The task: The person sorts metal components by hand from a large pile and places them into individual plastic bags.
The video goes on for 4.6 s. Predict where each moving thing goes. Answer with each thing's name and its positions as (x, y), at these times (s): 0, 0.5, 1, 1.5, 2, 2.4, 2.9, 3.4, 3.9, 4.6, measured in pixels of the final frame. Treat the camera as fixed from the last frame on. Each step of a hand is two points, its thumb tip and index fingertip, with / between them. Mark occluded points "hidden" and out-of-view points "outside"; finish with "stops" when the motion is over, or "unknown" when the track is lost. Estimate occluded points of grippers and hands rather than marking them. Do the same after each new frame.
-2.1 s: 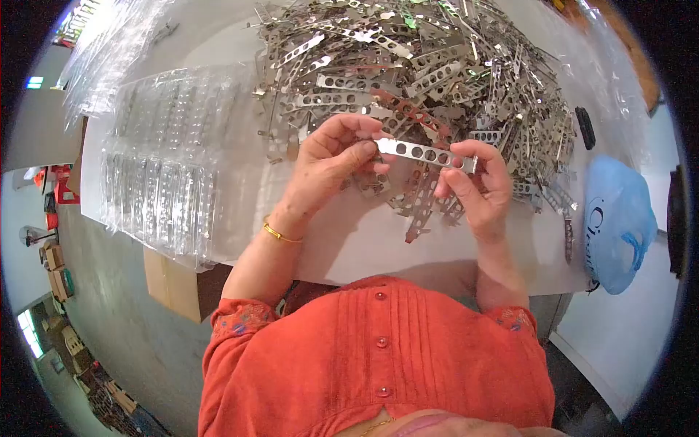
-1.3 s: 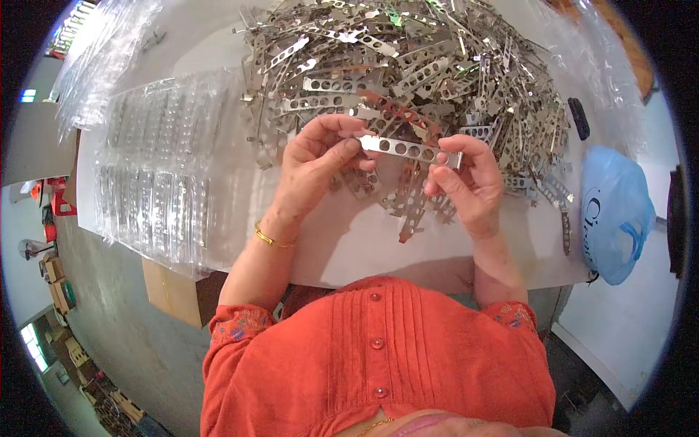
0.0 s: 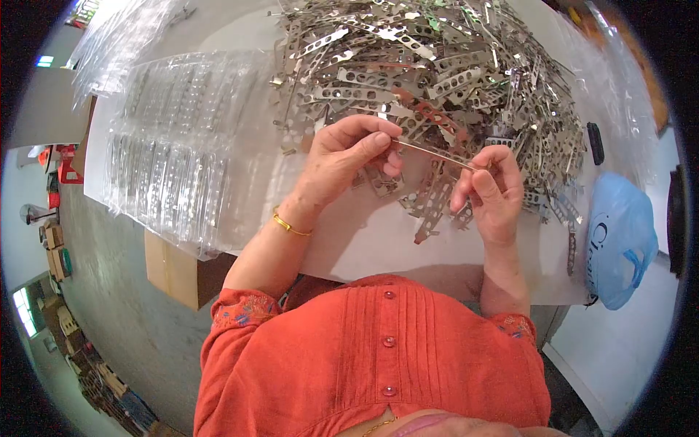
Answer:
perforated metal strip: (434, 154) (426, 158) (424, 151) (412, 157) (407, 177) (404, 178) (379, 151) (366, 137) (371, 137) (370, 142)
perforated metal strip: (431, 114) (431, 114) (431, 114) (431, 114) (431, 114) (431, 114) (431, 114) (430, 113) (414, 147) (402, 165)
left hand: (382, 135)/(395, 129) (379, 131)/(395, 133) (375, 127)/(392, 129) (381, 134)/(396, 120) (403, 163)/(406, 162) (403, 161)/(410, 159) (383, 134)/(393, 143) (371, 129)/(377, 140) (388, 143)/(399, 141) (390, 149)/(401, 156)
right hand: (479, 169)/(480, 160) (487, 174)/(469, 176) (475, 181)/(462, 177) (416, 218)/(421, 209) (407, 225)/(405, 219) (405, 225)/(404, 218) (429, 187)/(429, 180) (440, 122)/(446, 113) (422, 157)/(425, 160) (407, 168)/(397, 175)

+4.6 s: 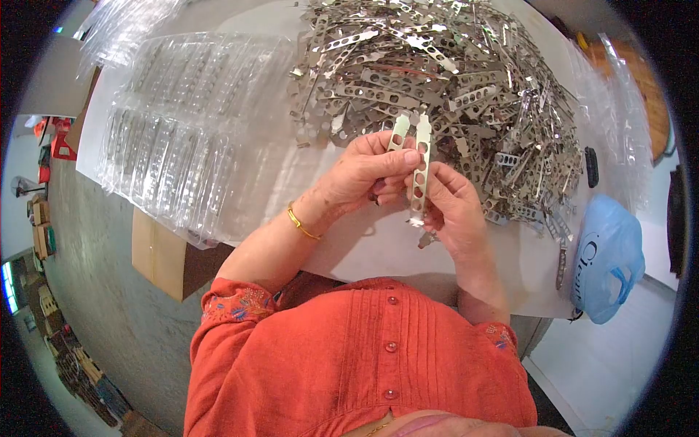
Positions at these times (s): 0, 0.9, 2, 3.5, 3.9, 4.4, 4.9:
left hand: (415, 152)/(423, 160) (414, 149)/(419, 154) (413, 145)/(417, 151) (413, 147)/(424, 152) (411, 143)/(421, 150) (416, 149)/(422, 162) (391, 121)/(420, 154)

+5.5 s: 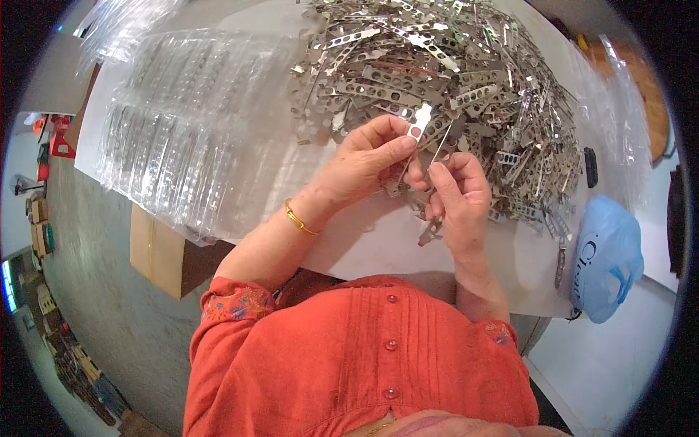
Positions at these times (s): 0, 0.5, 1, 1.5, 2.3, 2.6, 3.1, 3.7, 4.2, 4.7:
perforated metal strip: (407, 144) (407, 143) (406, 141) (410, 145) (437, 162) (431, 162) stops
perforated metal strip: (436, 162) (434, 161) (437, 157) (443, 153) (460, 161) (453, 164) (444, 168) stops
left hand: (409, 142)/(418, 138) (408, 137)/(413, 136) (406, 131)/(417, 128) (416, 138)/(421, 143) (444, 151)/(450, 146) (432, 147)/(441, 143) (430, 149)/(439, 143) (429, 151)/(437, 144) (432, 151)/(439, 146) (427, 149)/(433, 143)
right hand: (438, 167)/(442, 171) (438, 166)/(441, 169) (439, 165)/(442, 169) (446, 164)/(448, 167) (453, 164)/(453, 167) (460, 166)/(458, 169) (444, 171)/(446, 174) stops

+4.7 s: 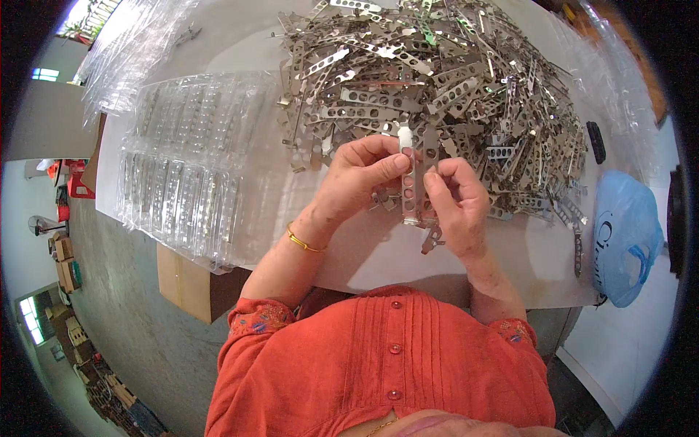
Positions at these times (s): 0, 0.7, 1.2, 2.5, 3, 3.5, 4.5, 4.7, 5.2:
left hand: (405, 161)/(412, 154) (409, 162)/(418, 156) (411, 171)/(418, 157) (402, 155)/(399, 144) (403, 156)/(400, 142) (403, 157)/(400, 143) (403, 157)/(402, 144) (402, 157)/(401, 144) (402, 157)/(395, 149)

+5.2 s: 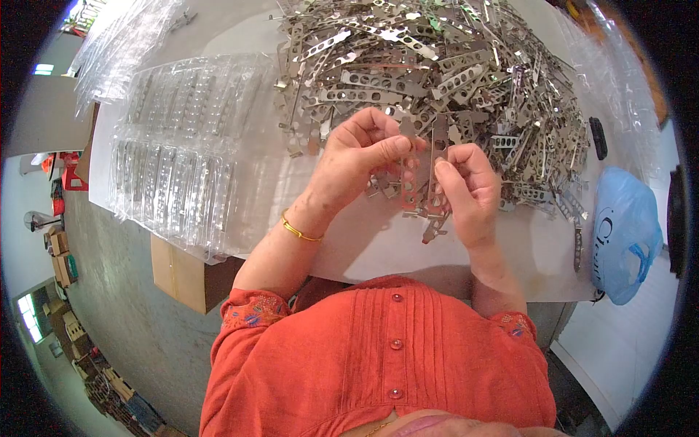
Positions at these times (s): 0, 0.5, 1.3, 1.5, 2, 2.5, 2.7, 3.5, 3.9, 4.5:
perforated metal strip: (408, 162) (414, 193) (435, 193) (435, 194) (419, 171) (417, 166) (415, 164) (422, 162) (429, 164) (442, 164)
perforated metal strip: (438, 163) (435, 169) (451, 159) (451, 160) (453, 155) (433, 165) (427, 164) (424, 163) (431, 164) (446, 167)
left hand: (406, 142)/(399, 133) (423, 173)/(416, 168) (431, 179)/(434, 180) (433, 186)/(437, 187) (428, 169)/(420, 168) (420, 151)/(418, 160) (415, 147)/(423, 154) (421, 155)/(432, 150) (428, 169)/(436, 167) (433, 180)/(437, 161)
right hand: (442, 165)/(446, 168) (442, 169)/(442, 166) (459, 155)/(455, 150) (462, 154)/(457, 149) (464, 152)/(458, 150) (440, 160)/(439, 166) (433, 163)/(435, 168) (423, 173)/(434, 169) (444, 165)/(446, 154) (476, 160)/(474, 152)

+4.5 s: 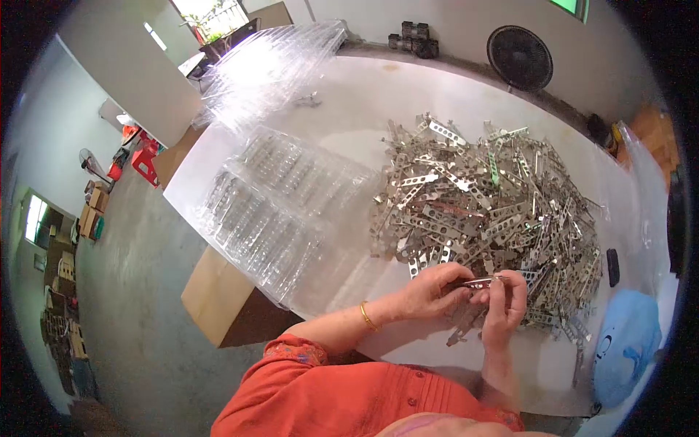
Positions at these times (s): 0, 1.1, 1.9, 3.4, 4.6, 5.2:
perforated metal strip: (476, 283) (482, 275) (477, 282) (499, 310) (471, 314) (468, 314)
perforated metal strip: (478, 285) (484, 277) (478, 283) (500, 312) (472, 315) (469, 315)
left hand: (468, 293)/(473, 281) (464, 281)/(470, 276) (466, 285)/(471, 277) (495, 322)/(498, 310) (467, 326)/(464, 321) (463, 327)/(463, 320)
right hand: (498, 283)/(499, 278) (504, 277)/(504, 264) (493, 282)/(492, 278) (614, 408)/(611, 404) (625, 351)/(627, 350) (627, 344)/(628, 346)

